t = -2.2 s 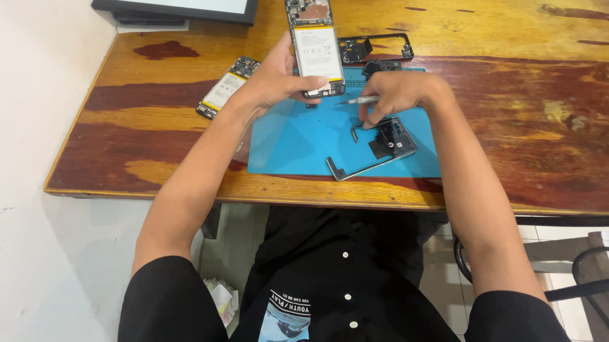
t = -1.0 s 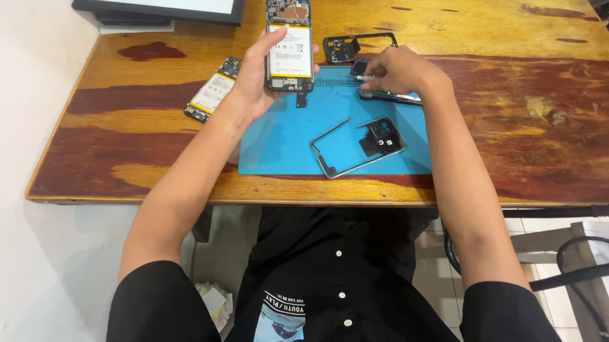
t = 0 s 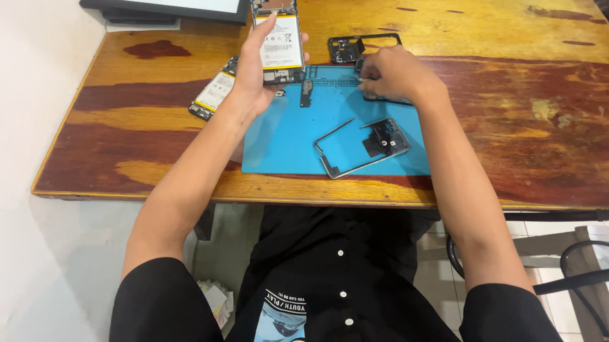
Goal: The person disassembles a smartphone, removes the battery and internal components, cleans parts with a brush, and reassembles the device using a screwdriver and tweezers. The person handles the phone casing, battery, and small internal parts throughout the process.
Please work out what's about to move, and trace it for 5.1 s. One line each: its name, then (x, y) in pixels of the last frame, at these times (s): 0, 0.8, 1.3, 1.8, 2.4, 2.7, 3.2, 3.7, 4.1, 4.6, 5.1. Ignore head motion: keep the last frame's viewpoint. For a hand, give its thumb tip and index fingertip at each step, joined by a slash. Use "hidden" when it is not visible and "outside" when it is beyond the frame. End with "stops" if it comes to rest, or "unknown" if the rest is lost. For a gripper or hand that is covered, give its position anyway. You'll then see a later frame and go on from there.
opened smartphone with white battery and copper shield: (277, 38) (266, 32) (262, 34) (274, 38) stops
thin L-shaped frame strip: (330, 133) (312, 141) (298, 58) (276, 66) (280, 58) (281, 56) (282, 64) (280, 64) (284, 60) (284, 64) (284, 66)
left hand: (271, 17)/(287, 20) (219, 13)/(274, 17) (215, 19)/(266, 10) (249, 36)/(281, 23) (247, 34)/(288, 28) (250, 38)/(289, 35) (250, 32)/(283, 28) (243, 29)/(279, 21) (248, 29)/(263, 16) (261, 26)/(259, 9) (258, 28)/(263, 14)
right hand: (363, 91)/(365, 77) (324, 159)/(325, 142) (324, 94)/(318, 75) (297, 89)/(294, 70) (296, 89)/(288, 73) (290, 87)/(287, 70) stops

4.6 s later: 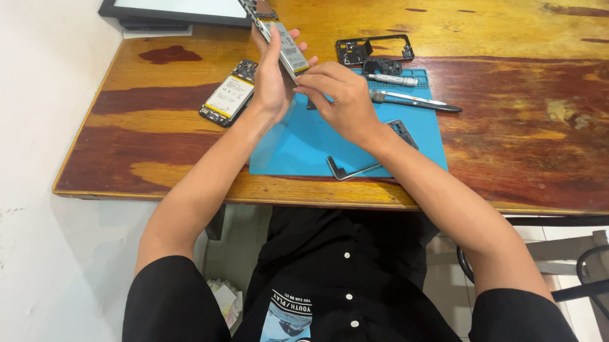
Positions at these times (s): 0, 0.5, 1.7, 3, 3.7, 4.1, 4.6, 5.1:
opened smartphone with white battery and copper shield: (282, 43) (281, 44) (287, 46) (306, 56) (313, 56) (298, 50) (312, 57) (316, 63)
phone back frame with black camera cover: (376, 156) (376, 156) (376, 156) (354, 98) (325, 84) (318, 71) (338, 62) (337, 64)
left hand: (270, 30)/(269, 13) (267, 32)/(272, 18) (267, 40)/(296, 34) (281, 34)/(322, 42) (289, 35)/(332, 39) (271, 36)/(316, 33) (287, 47)/(326, 48) (291, 48)/(331, 50)
right hand: (299, 90)/(300, 79) (299, 91)/(298, 75) (297, 100)/(292, 86) (379, 125)/(366, 67) (357, 98)/(333, 46) (364, 52)/(349, 87) (361, 58)/(355, 76) (357, 60)/(353, 79)

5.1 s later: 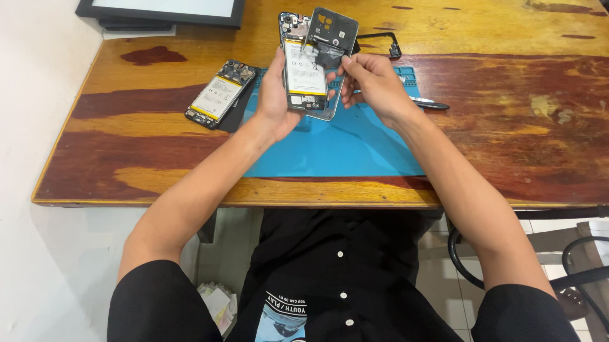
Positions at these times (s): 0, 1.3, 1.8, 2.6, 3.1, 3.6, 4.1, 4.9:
opened smartphone with white battery and copper shield: (304, 62) (319, 73) (319, 73) (318, 70) (318, 72) (305, 57) (303, 54) (314, 55)
phone back frame with black camera cover: (324, 63) (322, 70) (320, 70) (320, 67) (319, 70) (305, 55) (303, 52) (313, 52)
left hand: (278, 47)/(319, 49) (294, 58)/(332, 66) (295, 56)/(334, 62) (294, 54)/(334, 59) (294, 54)/(335, 60) (276, 42)/(322, 40) (275, 42)/(319, 38) (291, 43)/(331, 43)
right hand: (345, 59)/(341, 78) (340, 63)/(338, 80) (335, 65)/(344, 80) (338, 63)/(342, 78) (337, 63)/(344, 77) (333, 66)/(340, 101) (322, 87)/(328, 111) (312, 96)/(325, 114)

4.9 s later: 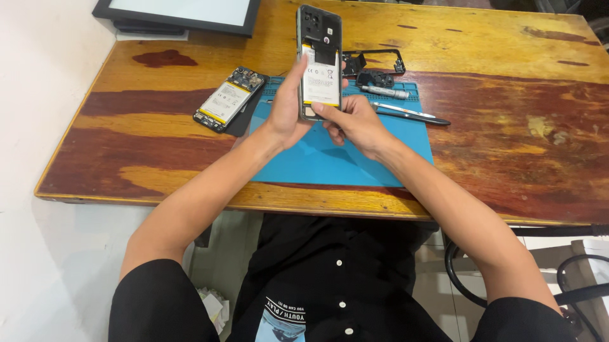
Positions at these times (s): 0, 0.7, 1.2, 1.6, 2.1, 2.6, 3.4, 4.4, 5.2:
opened smartphone with white battery and copper shield: (321, 66) (318, 65) (315, 65) (315, 66) (335, 89) (339, 94) (328, 122) (330, 116) (344, 112)
phone back frame with black camera cover: (321, 64) (318, 63) (315, 63) (315, 64) (335, 87) (339, 92) (328, 120) (330, 114) (344, 110)
left hand: (300, 54)/(338, 56) (307, 60)/(323, 46) (300, 55)/(324, 47) (305, 53)/(331, 58) (315, 67)/(352, 77) (323, 67)/(361, 83) (321, 79)/(341, 99) (322, 73)/(337, 96) (328, 81)/(343, 96)
right hand: (317, 106)/(328, 124) (315, 117)/(321, 121) (338, 91)/(334, 118) (337, 93)/(337, 121) (374, 54)/(364, 83) (371, 60)/(368, 83) (348, 76)/(357, 105) (357, 68)/(358, 97) (369, 57)/(362, 89)

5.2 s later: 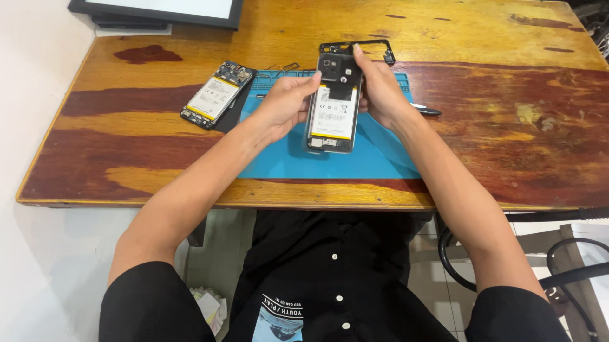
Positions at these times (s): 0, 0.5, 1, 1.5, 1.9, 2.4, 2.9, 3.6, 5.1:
opened smartphone with white battery and copper shield: (335, 105) (324, 90) (304, 85) (296, 94) (296, 95) (305, 101) (309, 110) (316, 116) (331, 103)
phone back frame with black camera cover: (335, 103) (324, 88) (304, 83) (296, 92) (297, 93) (305, 99) (309, 108) (316, 115) (330, 102)
thin L-shaped frame strip: (308, 128) (294, 122) hidden hidden hidden hidden hidden hidden (296, 135)
left hand: (318, 74)/(333, 88) (301, 64)/(319, 75) (280, 62)/(298, 68) (297, 56)/(297, 83) (293, 60)/(311, 76) (304, 69)/(309, 92) (306, 75)/(321, 92) (318, 85)/(326, 99) (293, 61)/(316, 78)
right hand: (358, 48)/(352, 82) (344, 63)/(338, 84) (324, 88)/(335, 116) (300, 109)/(311, 131) (297, 101)/(313, 119) (307, 96)/(316, 112) (315, 86)/(322, 101) (333, 64)/(338, 97) (335, 71)/(329, 82)

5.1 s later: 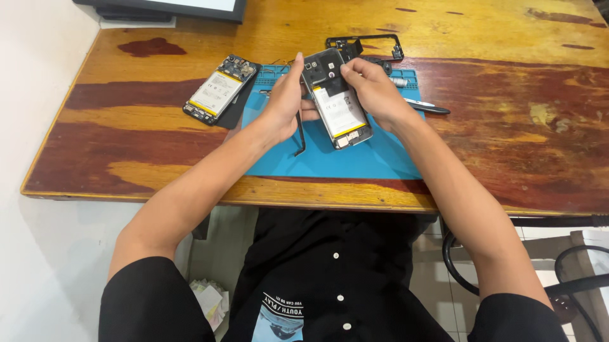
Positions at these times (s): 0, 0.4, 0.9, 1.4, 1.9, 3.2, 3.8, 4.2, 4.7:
opened smartphone with white battery and copper shield: (337, 100) (338, 104) (343, 104) (344, 105) (331, 142) (317, 149) stops
phone back frame with black camera cover: (336, 98) (337, 102) (342, 102) (342, 104) (329, 141) (315, 149) stops
thin L-shaped frame strip: (301, 131) (299, 132) (294, 133) (293, 132) (270, 91) (311, 93) (340, 179) (339, 174) (334, 170)
left hand: (298, 55)/(322, 73) (308, 56)/(324, 67) (316, 62)/(326, 76) (312, 64)/(324, 82) (247, 19)/(254, 31) (280, 31)/(289, 41) (306, 167)/(302, 143) (295, 173)/(297, 156) (300, 171)/(303, 156)
right hand: (342, 66)/(335, 78) (337, 69)/(331, 80) (342, 69)/(340, 79) (325, 127)/(338, 72) (334, 166)/(311, 123) (317, 110)/(319, 103) (364, 183)/(365, 171) (364, 178)/(365, 166) (358, 176)/(360, 164)

